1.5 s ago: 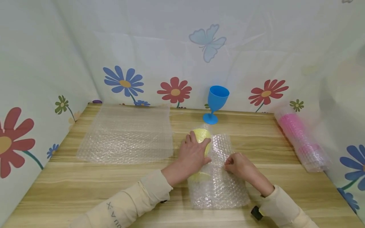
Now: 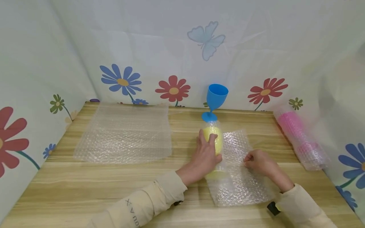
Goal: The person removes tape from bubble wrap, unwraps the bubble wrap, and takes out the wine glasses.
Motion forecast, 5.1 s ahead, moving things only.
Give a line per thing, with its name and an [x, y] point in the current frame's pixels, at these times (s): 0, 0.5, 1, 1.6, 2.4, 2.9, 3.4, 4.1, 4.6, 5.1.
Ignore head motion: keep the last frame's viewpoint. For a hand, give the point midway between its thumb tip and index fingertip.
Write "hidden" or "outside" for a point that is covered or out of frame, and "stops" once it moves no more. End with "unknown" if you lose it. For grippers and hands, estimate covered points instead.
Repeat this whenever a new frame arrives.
yellow plastic wine glass: [214, 147] [213, 148] [211, 147] [209, 146] [203, 146] [202, 146] [199, 146] [197, 146] [205, 146] [205, 146]
clear bubble wrap sheet: [236, 171] [232, 171] [231, 171] [228, 170] [223, 169] [223, 168] [221, 168] [217, 169] [226, 169] [226, 169]
left hand: [214, 145] [213, 146] [213, 145] [206, 144] [197, 144] [196, 144] [193, 143] [189, 142] [193, 143] [190, 147]
right hand: [240, 162] [234, 159] [225, 160] [217, 158] [209, 157] [207, 144] [202, 144] [193, 143] [198, 143] [199, 143]

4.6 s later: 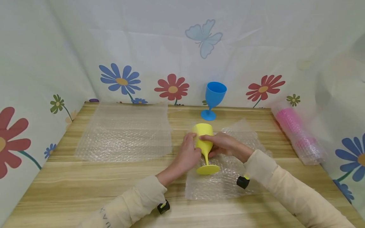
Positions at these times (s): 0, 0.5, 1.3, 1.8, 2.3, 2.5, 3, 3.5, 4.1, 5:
yellow plastic wine glass: [205, 143] [204, 143] [204, 143] [209, 143] [213, 146] [215, 149] [217, 156] [220, 162] [228, 156] [240, 120]
left hand: [192, 140] [190, 144] [185, 149] [184, 161] stops
right hand: [198, 141] [198, 140] [199, 140] [203, 140] [208, 140] [210, 144] [211, 156] [216, 163] [222, 158] [230, 125]

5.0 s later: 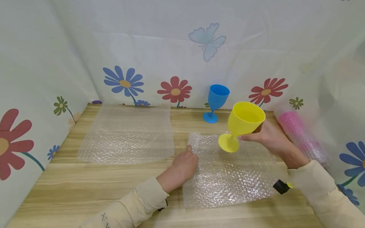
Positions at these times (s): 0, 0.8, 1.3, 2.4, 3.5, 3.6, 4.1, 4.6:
yellow plastic wine glass: [243, 123] [249, 102] [248, 96] [241, 99] [238, 102] stops
right hand: [233, 128] [237, 106] [236, 97] [231, 99] [228, 101] [228, 101] [227, 102] [241, 109]

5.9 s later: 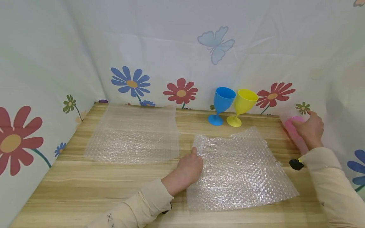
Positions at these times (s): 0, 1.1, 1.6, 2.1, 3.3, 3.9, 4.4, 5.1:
clear bubble wrap sheet: [237, 172] [237, 171] [237, 171] [239, 180] [197, 156] [147, 129] [135, 133] [131, 134]
left hand: [192, 165] [192, 165] [192, 165] [197, 157] [160, 116] [114, 106] [108, 117] [104, 119]
right hand: [295, 116] [296, 134] stops

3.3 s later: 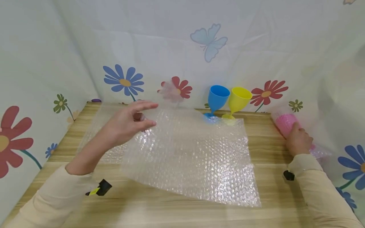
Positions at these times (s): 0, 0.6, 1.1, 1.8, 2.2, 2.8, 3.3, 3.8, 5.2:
clear bubble wrap sheet: [191, 155] [141, 128] [129, 133] [125, 133] stops
pink wine glass in bubble wrap: [297, 137] [297, 137] [297, 137] [297, 137] [295, 139] [277, 145] [257, 153] [236, 162] [215, 164]
left hand: [153, 115] [106, 105] [101, 117] [97, 119] [97, 119] [97, 120] [96, 122] [96, 122] [95, 117]
right hand: [287, 132] [287, 132] [286, 133] [288, 131] [285, 130] [268, 134] [251, 143] [231, 150] [209, 153]

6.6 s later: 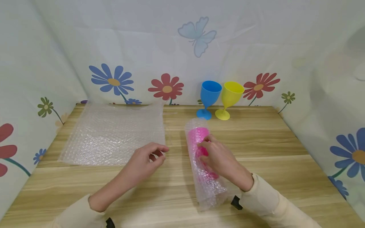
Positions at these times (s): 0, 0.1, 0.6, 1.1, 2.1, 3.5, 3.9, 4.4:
pink wine glass in bubble wrap: [204, 162] [204, 162] [202, 162] [200, 162] [214, 160] [224, 158] stops
left hand: [164, 153] [170, 157] [188, 162] [192, 158] [204, 158] [215, 153] [220, 154] [219, 153]
right hand: [195, 151] [195, 151] [191, 152] [189, 152] [211, 149] [220, 160] [223, 160] [221, 157]

